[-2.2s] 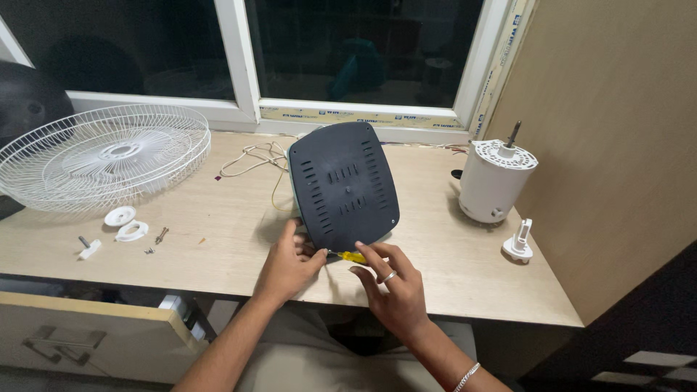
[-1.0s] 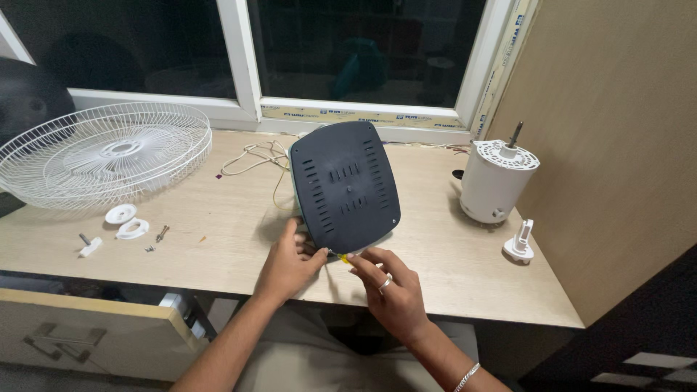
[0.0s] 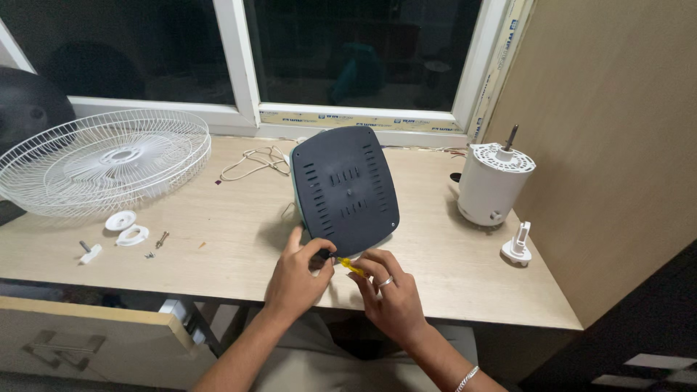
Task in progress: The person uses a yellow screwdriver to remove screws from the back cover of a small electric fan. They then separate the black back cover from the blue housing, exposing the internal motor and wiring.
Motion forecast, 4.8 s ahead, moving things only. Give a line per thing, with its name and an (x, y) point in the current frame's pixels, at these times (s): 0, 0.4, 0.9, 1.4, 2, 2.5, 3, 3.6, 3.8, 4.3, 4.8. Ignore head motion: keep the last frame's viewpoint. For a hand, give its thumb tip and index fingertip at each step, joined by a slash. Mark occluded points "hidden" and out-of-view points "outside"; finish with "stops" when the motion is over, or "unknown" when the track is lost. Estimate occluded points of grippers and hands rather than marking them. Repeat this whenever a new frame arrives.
right hand: (351, 275)/(356, 262) (361, 270)/(354, 251) (370, 274)/(348, 252) (372, 277)/(347, 252) (355, 279)/(350, 249) (350, 277)/(347, 251) (352, 282)/(342, 257) (351, 279)/(346, 254) (349, 280)/(345, 254) (356, 275)/(355, 256) (358, 275)/(354, 252)

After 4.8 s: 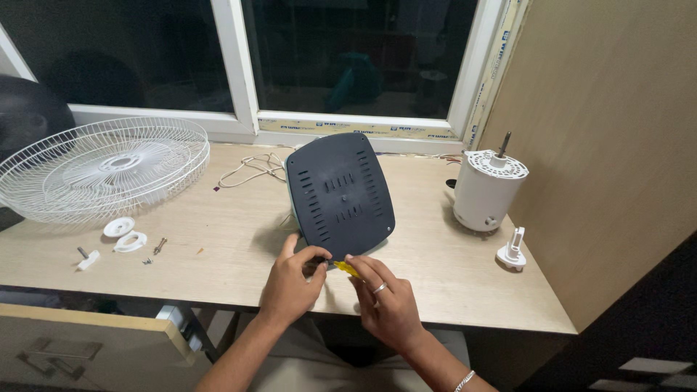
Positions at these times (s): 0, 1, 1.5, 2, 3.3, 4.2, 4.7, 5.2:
right hand: (353, 279)/(349, 256) (356, 279)/(348, 255) (353, 279)/(346, 258) (349, 283)/(342, 262) (348, 283)/(345, 255) (341, 287)/(340, 262) (349, 285)/(343, 259) (353, 281)/(344, 255)

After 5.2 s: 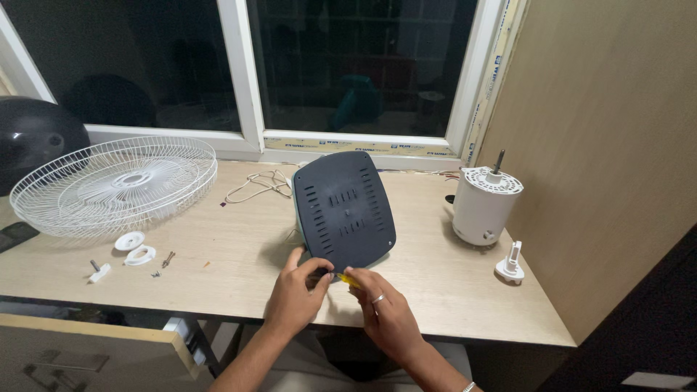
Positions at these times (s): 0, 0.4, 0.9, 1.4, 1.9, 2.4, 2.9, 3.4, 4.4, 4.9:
blue fan base with black cover: (344, 211) (345, 212) (346, 212) (326, 213) (327, 213) (335, 211) stops
yellow screwdriver: (350, 280) (348, 280) (395, 277) (419, 278) (411, 251) (405, 252) (411, 255) (381, 270) (233, 276) (180, 273)
small silver screw: (332, 272) (333, 273) (333, 273) (310, 260) (288, 261) (297, 256) (302, 257) (333, 269) (179, 271) (123, 280)
left hand: (330, 276)/(330, 269) (331, 276)/(331, 266) (332, 277)/(330, 273) (310, 262)/(304, 261) (283, 256)/(285, 261) (296, 254)/(291, 255) (299, 255)/(299, 255) (325, 272)/(334, 269) (178, 276)/(175, 273) (120, 289)/(117, 280)
right hand: (355, 292)/(347, 267) (361, 287)/(352, 268) (413, 250)/(405, 266) (429, 246)/(421, 264) (422, 240)/(402, 242) (399, 247)/(388, 236) (403, 246)/(393, 248) (368, 273)/(361, 269) (217, 283)/(221, 277) (166, 284)/(171, 275)

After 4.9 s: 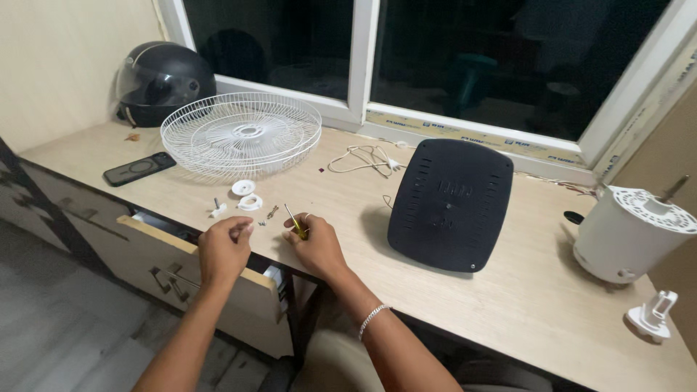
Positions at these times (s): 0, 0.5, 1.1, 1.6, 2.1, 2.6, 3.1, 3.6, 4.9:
blue fan base with black cover: (450, 205) (450, 205) (450, 205) (453, 202) (455, 203) (462, 203) (476, 216) (486, 219) (483, 219)
yellow screwdriver: (298, 228) (306, 231) (423, 248) (532, 277) (507, 288) (502, 288) (492, 294) (502, 279) (475, 280)
small silver screw: (252, 222) (259, 223) (279, 225) stops
left hand: (250, 229)/(248, 221) (259, 225)/(253, 221) (381, 253)/(357, 222) (431, 257)/(409, 233) (439, 247)/(414, 227) (448, 263)/(417, 218) (447, 253)/(425, 225) (448, 259)/(435, 228) (448, 263)/(426, 215)
right hand: (286, 235)/(290, 227) (295, 240)/(301, 232) (422, 263)/(416, 253) (513, 267)/(520, 251) (486, 292)/(489, 266) (480, 296)/(490, 273) (484, 297)/(480, 277) (492, 284)/(495, 268) (480, 279)/(475, 283)

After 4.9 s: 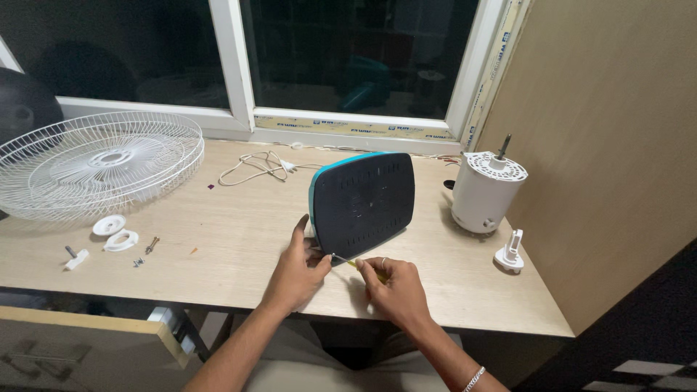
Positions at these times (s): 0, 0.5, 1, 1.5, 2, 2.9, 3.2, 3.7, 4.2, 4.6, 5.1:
blue fan base with black cover: (362, 207) (362, 207) (364, 207) (367, 206) (364, 208) (369, 208) (369, 208) (369, 205) (394, 206) (423, 205) (419, 198)
yellow screwdriver: (357, 266) (358, 267) (353, 267) (350, 269) (371, 261) (384, 266) (374, 276) (374, 273) (411, 276) (450, 278) (448, 276)
left hand: (330, 257)/(303, 215) (330, 258)/(323, 236) (331, 260)/(326, 238) (332, 261)/(324, 237) (332, 260)/(323, 234) (333, 261)/(322, 234) (334, 262)/(323, 233) (336, 258)/(328, 232) (362, 265)/(350, 239) (406, 261)/(388, 234) (402, 259)/(384, 231)
right hand: (360, 264)/(359, 268) (359, 267)/(360, 263) (352, 274)/(355, 265) (355, 280)/(350, 268) (366, 264)/(366, 257) (367, 267)/(370, 262) (360, 275)/(363, 271) (363, 272)/(367, 269) (396, 273)/(400, 272) (438, 275)/(441, 267) (435, 271)/(436, 267)

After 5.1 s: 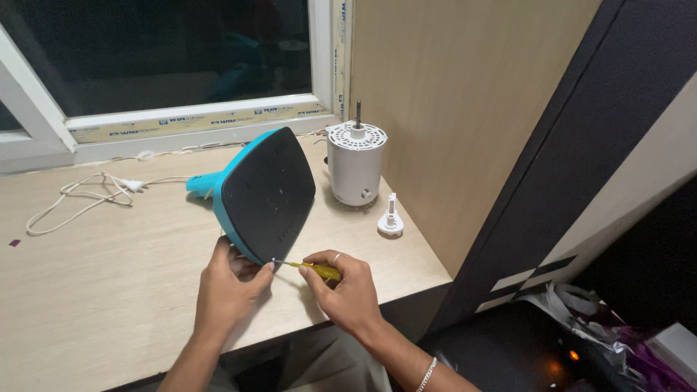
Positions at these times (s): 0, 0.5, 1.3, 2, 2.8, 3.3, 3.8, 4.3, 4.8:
blue fan base with black cover: (265, 196) (253, 202) (215, 222) (209, 222) stops
yellow screwdriver: (318, 270) (301, 272) (214, 301) (188, 302) (196, 303) (182, 302) stops
small silver screw: (273, 260) (273, 260) (273, 260) (273, 260) (273, 260) (273, 260) (273, 260) (273, 260) (156, 302)
left hand: (271, 265)/(247, 239) (252, 272)/(233, 250) (184, 295)/(160, 258) (178, 295)/(159, 262) (177, 294)/(157, 260) (177, 293)/(155, 260) (178, 293)/(158, 261) (178, 289)/(146, 255) (182, 297)/(182, 279)
right hand: (302, 270)/(305, 263) (285, 273)/(289, 265) (207, 310)/(210, 293) (193, 315)/(193, 300) (196, 314)/(199, 294) (193, 316)/(186, 306) (190, 315)/(185, 301) (203, 313)/(166, 301) (194, 319)/(175, 288)

